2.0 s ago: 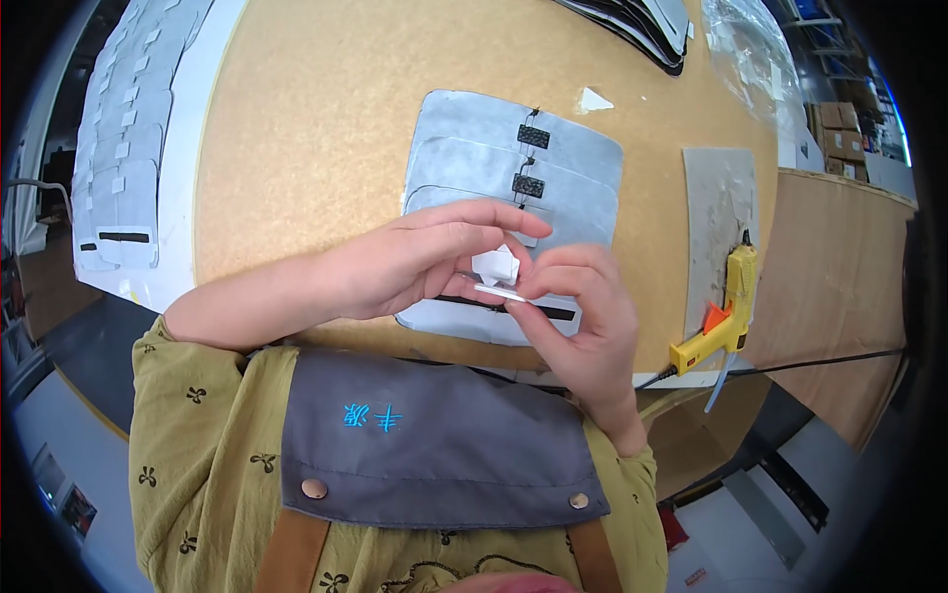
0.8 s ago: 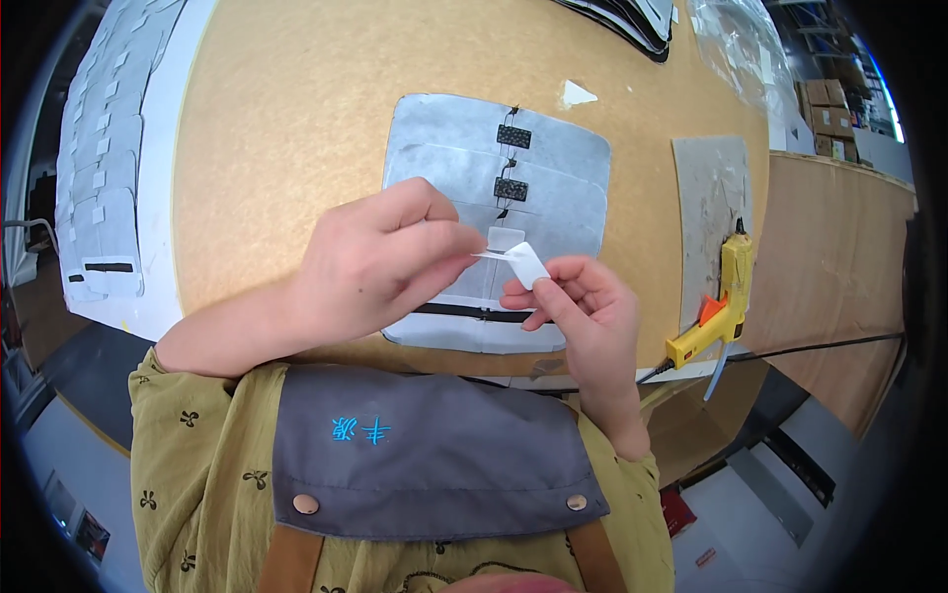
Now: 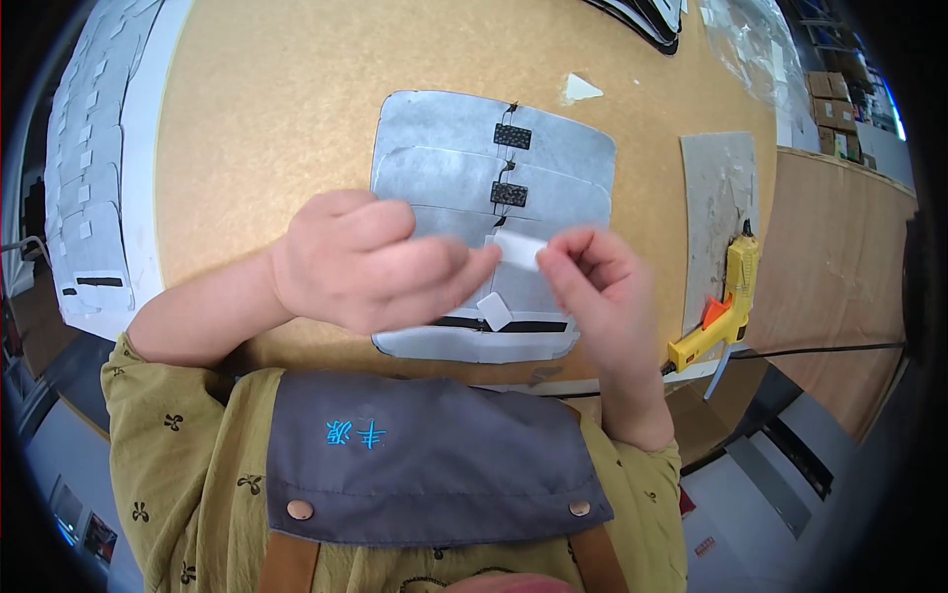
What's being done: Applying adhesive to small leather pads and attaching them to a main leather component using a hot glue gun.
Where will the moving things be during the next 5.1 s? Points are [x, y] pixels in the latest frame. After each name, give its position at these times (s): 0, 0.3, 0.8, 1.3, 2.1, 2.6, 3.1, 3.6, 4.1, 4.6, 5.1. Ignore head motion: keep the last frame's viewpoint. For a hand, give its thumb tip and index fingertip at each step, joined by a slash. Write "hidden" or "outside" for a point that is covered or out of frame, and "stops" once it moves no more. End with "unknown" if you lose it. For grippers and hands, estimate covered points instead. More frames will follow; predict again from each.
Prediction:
small white rectangular pad: [520, 249] [509, 195] stops
left hand: [433, 257]/[474, 262] [431, 231]/[463, 211] [440, 220]/[481, 198] [440, 221]/[489, 200] [441, 221]/[499, 194] [439, 224]/[496, 199] [446, 217]/[501, 192] [455, 235]/[482, 213] [461, 241]/[497, 214] [453, 241]/[506, 224] [451, 223]/[505, 192]
right hand: [535, 258]/[536, 264] [533, 203]/[540, 210] [533, 201]/[539, 207] [547, 234]/[561, 210] [501, 269]/[532, 192] [503, 268]/[518, 211] [506, 255]/[525, 195] [509, 252]/[530, 198] stops

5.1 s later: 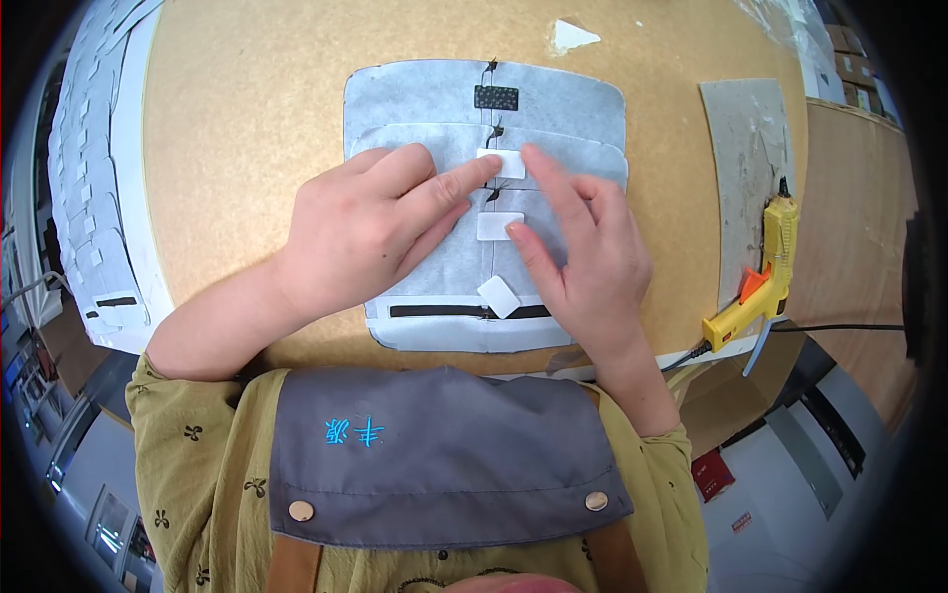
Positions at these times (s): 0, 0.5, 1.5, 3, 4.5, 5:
small white rectangular pad: [499, 296] [499, 296] [389, 214] hidden hidden hidden
yellow hot glue gun: [776, 259] [776, 259] [776, 259] [807, 332] [824, 404] hidden
bunch of white backing papers: hidden hidden [344, 217] [325, 221] hidden hidden
glue-stained grey mat: [748, 181] [748, 181] [748, 181] [748, 181] [790, 230] [784, 188]
left hand: [443, 203]/[495, 162] [450, 236]/[497, 209] [415, 224]/[417, 210] [322, 174]/[370, 198] [702, 210]/[731, 167] [387, 158]/[383, 147]
right hand: [515, 229]/[527, 159] [521, 225]/[521, 172] [508, 225]/[511, 167] [754, 333]/[768, 326] [773, 417]/[806, 376] [866, 426]/[900, 347]

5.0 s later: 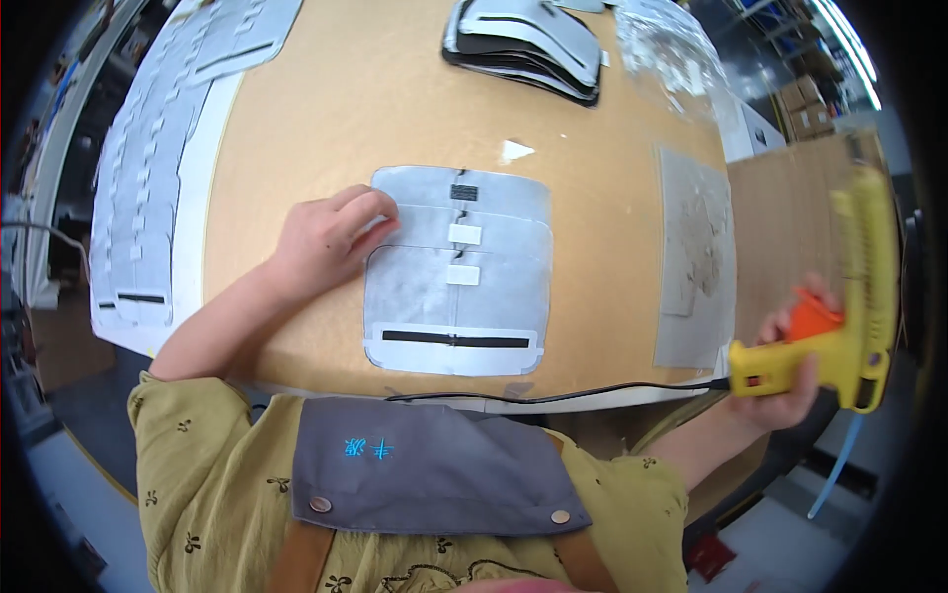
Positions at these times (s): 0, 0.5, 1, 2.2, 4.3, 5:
yellow hot glue gun: [862, 304] [573, 241] [574, 244] [580, 239] [589, 254] [575, 247]
left hand: [391, 227]/[390, 217] [374, 232]/[389, 203] stops
right hand: [809, 371]/[822, 296] [569, 315]/[561, 258] [571, 314]/[564, 263] [575, 304]/[570, 262] [585, 308]/[575, 287] [574, 297]/[568, 270]

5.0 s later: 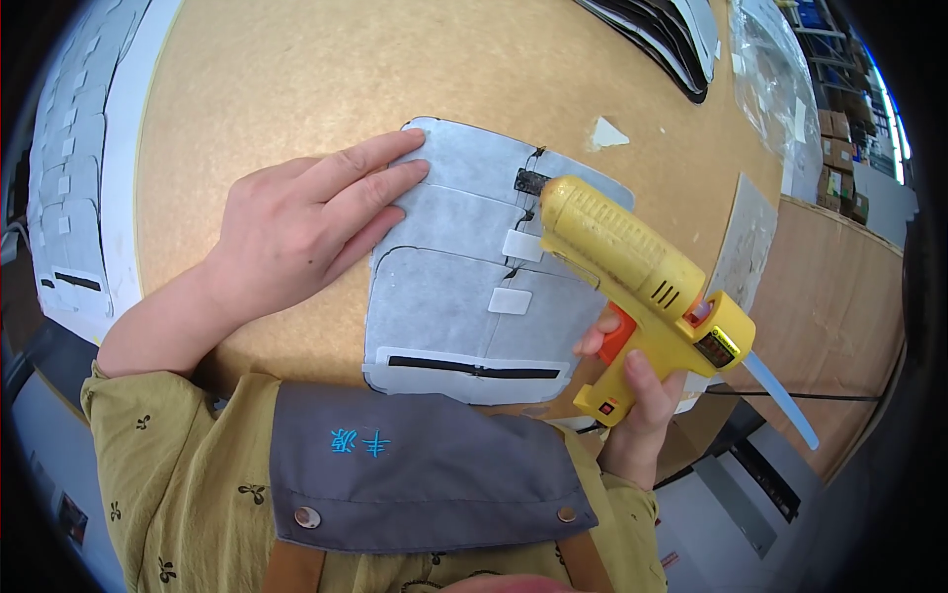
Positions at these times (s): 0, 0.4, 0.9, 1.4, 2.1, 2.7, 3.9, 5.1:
yellow hot glue gun: [644, 282] [656, 286] [660, 289] [654, 288] [648, 284] [660, 299] [693, 344] [688, 347]
bunch of white backing papers: hidden hidden hidden hidden hidden hidden [250, 210] [409, 289]
right hand: [635, 352]/[624, 300] [642, 357]/[626, 310] [646, 360]/[632, 311] [645, 360]/[629, 308] [638, 355]/[624, 305] [648, 368]/[632, 319] [685, 363]/[680, 333] [497, 327]/[516, 308]

